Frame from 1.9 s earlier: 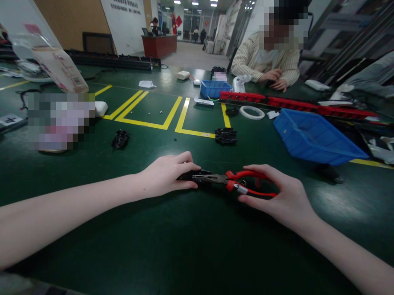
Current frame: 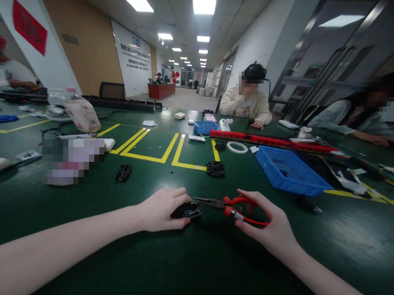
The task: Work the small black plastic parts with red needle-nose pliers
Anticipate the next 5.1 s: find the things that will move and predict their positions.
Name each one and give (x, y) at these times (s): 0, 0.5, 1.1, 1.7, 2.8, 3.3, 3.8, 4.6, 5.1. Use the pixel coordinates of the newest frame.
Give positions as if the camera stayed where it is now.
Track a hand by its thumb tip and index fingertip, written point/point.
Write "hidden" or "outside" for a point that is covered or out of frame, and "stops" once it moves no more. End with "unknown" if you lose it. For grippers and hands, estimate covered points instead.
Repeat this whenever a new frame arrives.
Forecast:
red needle-nose pliers: (230, 206) (228, 212) (219, 223) (218, 222) (218, 218) (217, 219) (218, 218) (219, 218) (219, 221)
small black plastic part: (187, 211) (181, 214) (181, 218) stops
left hand: (188, 222)/(192, 207) (180, 224)/(196, 207) (183, 228)/(193, 210) (183, 228)/(193, 211) (190, 229)/(189, 211) (190, 226)/(183, 212) (190, 227)/(183, 213) stops
right hand: (235, 217)/(236, 192) (232, 221)/(228, 202) (226, 234)/(223, 207) (224, 230)/(223, 206) (224, 223)/(222, 205) (222, 225)/(221, 205) (223, 223)/(222, 204) (230, 215)/(223, 205) (233, 218)/(226, 206)

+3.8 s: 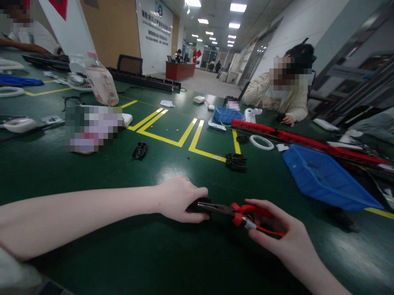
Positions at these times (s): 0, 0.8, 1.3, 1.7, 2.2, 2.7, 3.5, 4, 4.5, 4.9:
red needle-nose pliers: (239, 215) (240, 215) (241, 218) (236, 218) (244, 215) (240, 198) (255, 218) (259, 202) (245, 198) (239, 202)
small black plastic part: (199, 206) (199, 205) (198, 207) (198, 207) (201, 206) (205, 192) (203, 205) (203, 209) (203, 207) (202, 205)
tiny metal pin: hidden hidden hidden hidden hidden (230, 225) (229, 235) (224, 208) (211, 199) (205, 203)
left hand: (207, 218)/(199, 202) (206, 218)/(200, 202) (207, 220)/(199, 203) (207, 220)/(199, 203) (209, 218)/(203, 202) (214, 207)/(211, 195) (206, 216)/(208, 204) (205, 221)/(206, 206) (209, 218)/(204, 203) (209, 216)/(204, 201)
right hand: (246, 222)/(245, 201) (256, 216)/(246, 202) (261, 220)/(250, 204) (243, 231)/(239, 201) (251, 218)/(240, 197) (238, 192)/(235, 185) (260, 205)/(252, 204) (259, 195)/(256, 195) (248, 191)/(245, 188) (243, 199)/(242, 198)

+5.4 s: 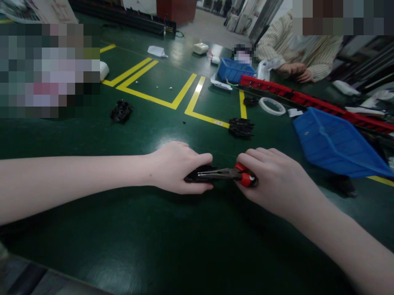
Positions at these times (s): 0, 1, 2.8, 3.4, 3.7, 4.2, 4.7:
red needle-nose pliers: (239, 175) (234, 172) (258, 156) (241, 160) (240, 162) (236, 165) (237, 165)
small black plastic part: (201, 175) (201, 169) (215, 168) (212, 163) stops
left hand: (210, 185)/(201, 171) (208, 180)/(204, 165) (216, 178)/(217, 167) (220, 177)/(216, 164) (220, 180)/(217, 165) (222, 178)/(217, 164) (222, 176)/(216, 164)
right hand: (240, 174)/(243, 174) (232, 173)/(234, 170) (242, 160)/(252, 145) (258, 145)/(247, 156) (255, 145)/(243, 157) (246, 149)/(239, 160) (246, 149)/(240, 161)

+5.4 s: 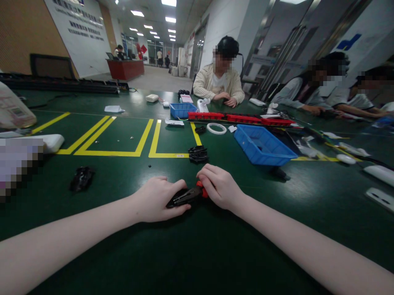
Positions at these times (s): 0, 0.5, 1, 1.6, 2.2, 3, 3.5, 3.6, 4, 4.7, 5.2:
red needle-nose pliers: (199, 191) (197, 193) (198, 192) (199, 189) (202, 187) (203, 186) (203, 189) (205, 188) (206, 190) (211, 178) (217, 178)
small black plastic part: (179, 199) (179, 200) (179, 199) (181, 198) (180, 200) (179, 198) (179, 199) (180, 200) (181, 202) (180, 207) (174, 213)
left hand: (187, 205)/(183, 194) (189, 205)/(183, 194) (189, 206)/(183, 193) (189, 207)/(183, 193) (189, 206)/(180, 197) (189, 205)/(180, 195) (188, 205)/(179, 195) (188, 206)/(179, 196) (187, 211)/(182, 197) (184, 229)/(172, 200) (177, 239)/(189, 186)
right hand: (200, 176)/(198, 183) (197, 178)/(198, 185) (200, 175)/(200, 186) (200, 174)/(201, 184) (203, 173)/(203, 181) (205, 171)/(205, 182) (205, 173)/(205, 183) (206, 173)/(205, 183) (206, 174)/(207, 183) (211, 168)/(210, 171) (222, 189)/(222, 164)

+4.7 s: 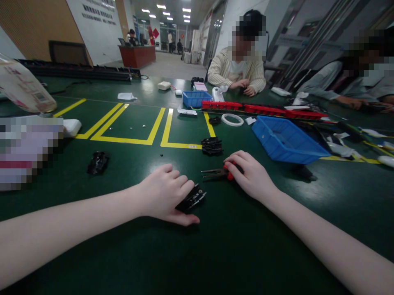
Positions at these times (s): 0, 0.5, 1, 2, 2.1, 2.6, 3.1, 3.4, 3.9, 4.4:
red needle-nose pliers: (227, 172) (232, 173) (240, 181) (238, 183) (245, 181) (235, 204) (231, 205) (232, 204) (233, 208) (231, 204)
small black plastic part: (192, 199) (186, 204) (180, 194) (186, 193) (184, 191) (182, 201) (182, 202) (184, 202) (186, 201) (187, 200)
left hand: (197, 222)/(185, 191) (189, 231)/(203, 179) (184, 205)/(199, 171) (199, 210)/(203, 168) (198, 206)/(205, 175) (192, 219)/(204, 197) (196, 233)/(206, 190) (196, 233)/(204, 189) (197, 227)/(199, 193) (195, 225)/(200, 190)
right hand: (227, 162)/(225, 165) (237, 185)/(238, 158) (247, 193)/(250, 165) (240, 194)/(243, 176) (244, 192)/(245, 175) (239, 216)/(238, 188) (237, 218)/(234, 192) (238, 217)/(236, 192) stops

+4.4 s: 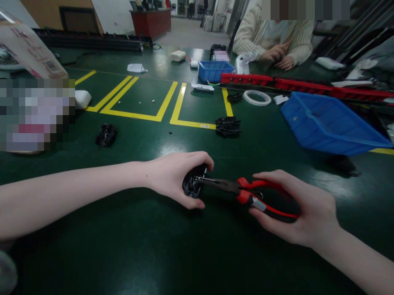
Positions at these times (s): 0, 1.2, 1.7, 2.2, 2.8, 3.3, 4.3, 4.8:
red needle-nose pliers: (246, 191) (241, 191) (241, 190) (242, 191) (241, 188) (248, 182) (243, 185) (244, 184)
small black plastic part: (195, 181) (195, 182) (195, 180) (194, 178) (192, 175) (193, 173) (193, 177) (192, 173)
left hand: (201, 207)/(211, 172) (204, 208)/(220, 170) unknown
right hand: (252, 203)/(254, 180) (247, 204)/(249, 179) (248, 203)/(250, 178) (247, 201)/(250, 177) (246, 201)/(251, 175) (251, 194)/(256, 168) (247, 197)/(250, 173) (247, 197)/(252, 173)

